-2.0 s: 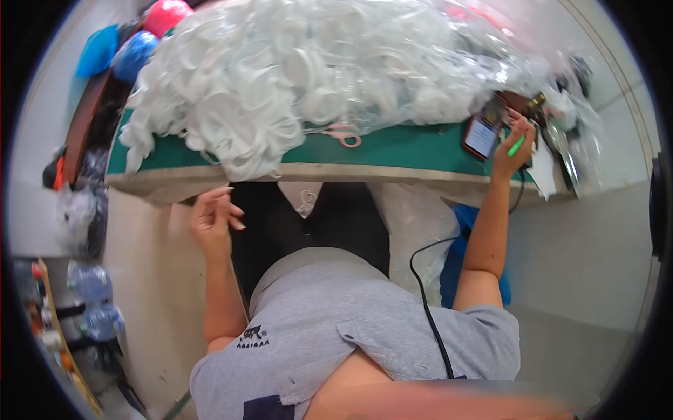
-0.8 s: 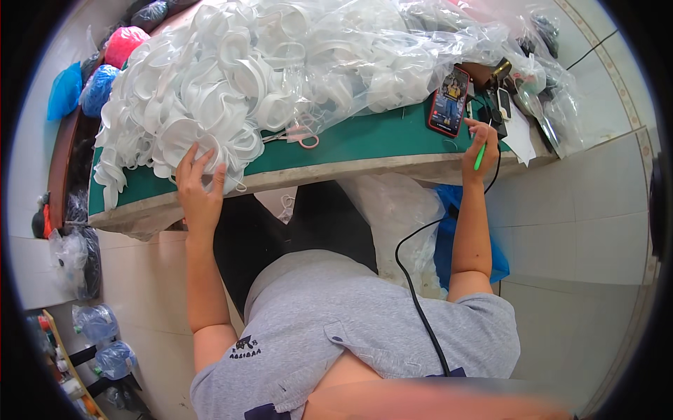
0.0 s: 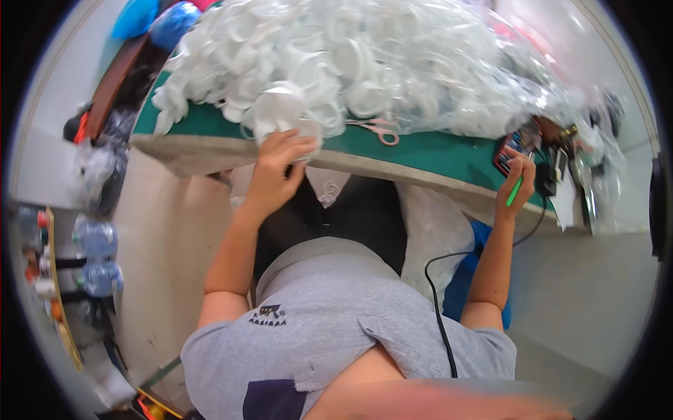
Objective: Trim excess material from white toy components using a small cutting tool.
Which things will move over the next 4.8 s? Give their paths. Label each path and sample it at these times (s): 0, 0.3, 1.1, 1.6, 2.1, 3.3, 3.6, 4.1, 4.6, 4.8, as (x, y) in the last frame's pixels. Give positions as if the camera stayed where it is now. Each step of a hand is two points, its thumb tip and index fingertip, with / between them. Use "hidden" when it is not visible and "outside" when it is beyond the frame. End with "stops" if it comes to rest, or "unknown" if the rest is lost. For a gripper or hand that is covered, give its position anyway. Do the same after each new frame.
green-handled cutting tool: (514, 191) (426, 175) (413, 100) (380, 164) (450, 148) (377, 177) (342, 197) (335, 196) (350, 188) (343, 193)
white goggle-shaped toy frame: (286, 121) (281, 122) (341, 114) (337, 150) (265, 153) (263, 143) (280, 153) (285, 152) stops
thin white trim strip: hidden hidden hidden hidden (367, 136) (391, 179) (380, 199) (371, 205) (375, 198) (380, 197)
left hand: (304, 159)/(309, 145) (303, 166)/(307, 153) (314, 115)/(326, 99) (341, 160)/(347, 140) (228, 158)/(235, 138) (221, 164)/(229, 139) (234, 173)/(266, 136) (299, 189)/(291, 149) (281, 174)/(294, 144) (284, 178)/(290, 148)
right hand: (517, 157)/(510, 158) (403, 144)/(413, 144) (376, 85)/(394, 91) (349, 136)/(357, 130) (447, 98)/(429, 97) (335, 151)/(336, 149) (316, 181)/(313, 171) (304, 179)/(313, 167) (313, 164)/(327, 157) (318, 174)/(317, 165)

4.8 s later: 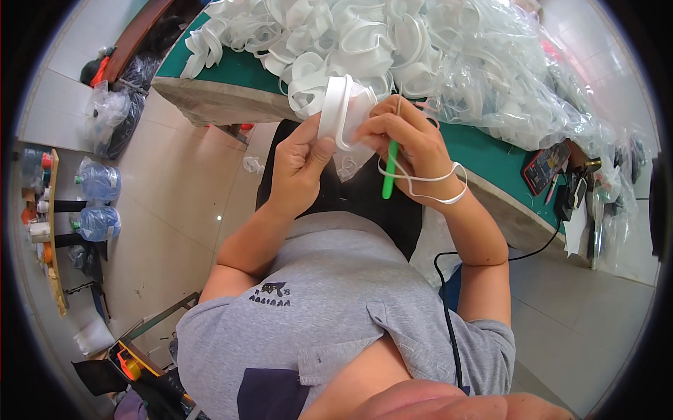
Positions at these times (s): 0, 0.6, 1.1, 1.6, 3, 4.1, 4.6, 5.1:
green-handled cutting tool: (390, 168) (387, 165) (381, 158) (376, 168) (376, 147) (409, 188) (571, 117) (552, 123)
white goggle-shaped toy frame: (346, 112) (345, 109) (347, 107) (325, 113) (312, 116) (352, 124) (369, 117) (386, 159)
thin white trim strip: (428, 181) (422, 181) (411, 170) (418, 190) hidden hidden hidden hidden
left hand: (332, 139)/(341, 109) (322, 128)/(334, 104) (328, 127)/(341, 105) (282, 114)/(300, 104) (262, 108)/(280, 98) (323, 136)/(327, 122) (301, 152)/(313, 146) (362, 143)/(373, 150)
right hand: (367, 143)/(370, 133) (361, 140)/(369, 133) (352, 136)/(364, 131) (360, 153)/(372, 146) (390, 146)/(383, 120) (368, 169)/(369, 160) (539, 83)/(539, 77) (528, 107)/(518, 95)

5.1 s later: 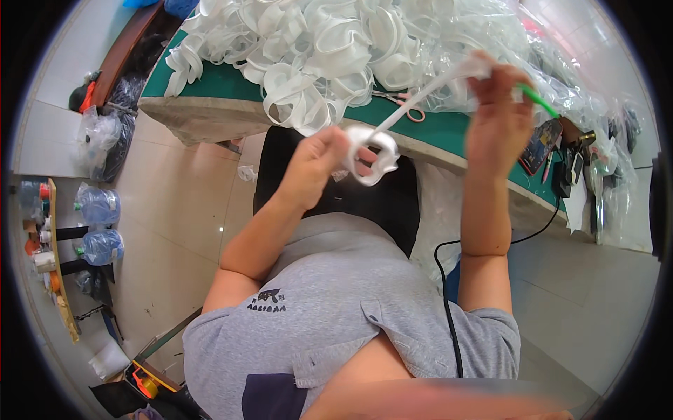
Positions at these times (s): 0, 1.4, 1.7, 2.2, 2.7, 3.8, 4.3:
green-handled cutting tool: (537, 100) (509, 252) (477, 214) (460, 213) (478, 210) (490, 204) (512, 208)
white goggle-shaped toy frame: (370, 154) (479, 240) (450, 202) hidden hidden hidden hidden
clear plastic collection bag: (437, 215) (443, 234) (429, 221) stops
left hand: (346, 140)/(358, 146) (422, 197)/(427, 191) (404, 244)/(411, 252) (417, 209)/(416, 204) (407, 195)/(417, 164) (415, 176)/(389, 190) (388, 183)/(403, 183)
right hand: (510, 86)/(499, 74) (490, 244)/(494, 238) (460, 210)/(465, 206) (464, 212)/(466, 201) (469, 209)/(479, 208) (472, 208)/(478, 205) (495, 204)/(502, 204)

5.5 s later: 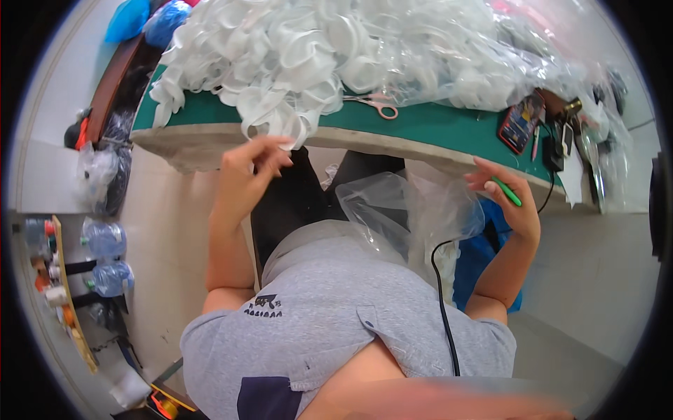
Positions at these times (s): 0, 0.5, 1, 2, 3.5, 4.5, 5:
green-handled cutting tool: (506, 191) (472, 162) hidden hidden (410, 153) (530, 144) (534, 130)
white goggle-shaped toy frame: hidden hidden hidden hidden (344, 125) (278, 145) (331, 153)
left hand: (289, 160)/(291, 144) (273, 146)/(261, 109) (239, 198)/(236, 206) (275, 197)/(288, 200) (302, 109)/(341, 112) (249, 137)/(254, 122) (293, 139)/(317, 125)
right hand: (484, 186)/(474, 168) (451, 158)/(449, 151) (482, 305)/(479, 301) (441, 255)/(439, 255) (371, 138)/(372, 122) (515, 115)/(513, 109) (530, 105)/(528, 103)

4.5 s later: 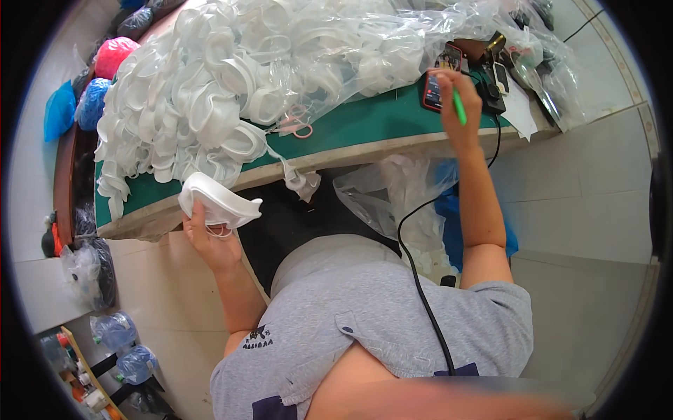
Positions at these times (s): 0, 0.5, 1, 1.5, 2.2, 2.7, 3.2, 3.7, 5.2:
green-handled cutting tool: (459, 106) (462, 88) (366, 58) (479, 73) (443, 64) (445, 64) (445, 64) (355, 193) (354, 165)
white goggle-shaped toy frame: (218, 203) (263, 195) (280, 192) (282, 187) (286, 190) (283, 190) (284, 189) (290, 167) (232, 176)
left hand: (189, 207)/(191, 190) (224, 197)/(242, 173) (248, 191)/(258, 171) (250, 190)/(259, 166) (253, 192)/(263, 172) (251, 191)/(259, 168) (252, 191)/(261, 172) (275, 182)/(279, 156) (195, 195)/(203, 167)
right hand: (433, 83)/(430, 78) (449, 65)/(447, 63) (361, 52)/(370, 47) (462, 54)/(473, 63) (426, 62)/(461, 61) (427, 64)/(461, 62) (426, 62)/(462, 62) (317, 189)/(330, 164) (300, 158)/(295, 157)

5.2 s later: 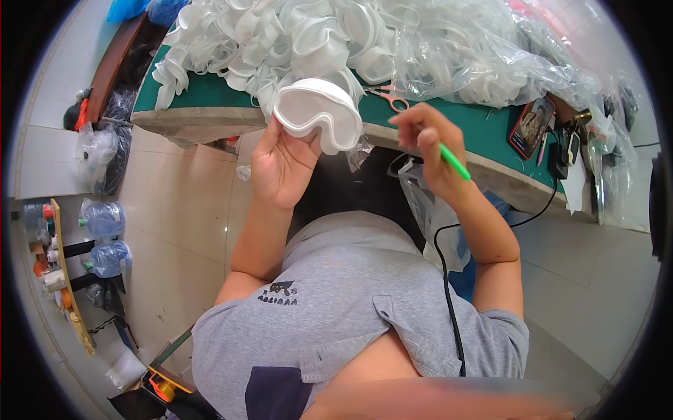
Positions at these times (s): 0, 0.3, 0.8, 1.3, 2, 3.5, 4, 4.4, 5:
green-handled cutting tool: (452, 161) (429, 142) (443, 149) (467, 158) (425, 172) (498, 108) (392, 194) (427, 181) (448, 170)
white goggle-shaped toy frame: (319, 113) (335, 123) (338, 126) (350, 121) (351, 121) (363, 141) (355, 161) (294, 121) (370, 166)
left hand: (270, 115)/(292, 90) (282, 117)/(310, 93) (289, 118)/(317, 98) (319, 133)/(330, 102) (338, 144)/(340, 114) (331, 141)/(353, 134) (328, 129)/(361, 136) (255, 118)/(277, 140) (330, 161)/(353, 145)
right hand: (410, 129)/(396, 125) (393, 117)/(381, 115) (403, 130)/(387, 117) (410, 135)/(393, 117) (366, 148)/(367, 137) (451, 99)/(444, 94) (368, 162)/(369, 152) (392, 152)/(396, 144) (405, 173)/(410, 154)

